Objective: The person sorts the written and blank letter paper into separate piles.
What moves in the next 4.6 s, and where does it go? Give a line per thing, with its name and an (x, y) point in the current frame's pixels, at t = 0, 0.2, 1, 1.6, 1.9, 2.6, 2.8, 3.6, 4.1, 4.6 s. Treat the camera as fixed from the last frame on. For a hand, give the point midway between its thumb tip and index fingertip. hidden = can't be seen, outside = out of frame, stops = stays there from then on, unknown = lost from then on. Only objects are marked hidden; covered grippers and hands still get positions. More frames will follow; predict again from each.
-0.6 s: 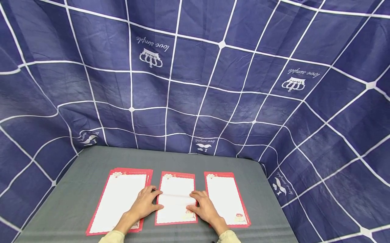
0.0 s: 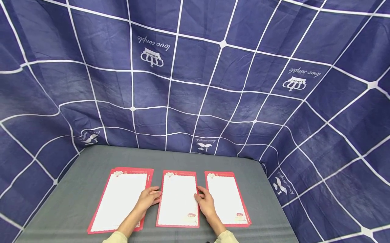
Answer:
red-bordered letter paper: (179, 198) (177, 200) (177, 200) (190, 193) (204, 189) (223, 192) (227, 195) (227, 200) (226, 200) hidden
left hand: (156, 194) (156, 195) (156, 192) (169, 187) (183, 182) (203, 185) (207, 187) (210, 196) (210, 198) unknown
right hand: (193, 194) (195, 194) (196, 192) (209, 186) (223, 182) (241, 185) (244, 186) (243, 193) (241, 194) unknown

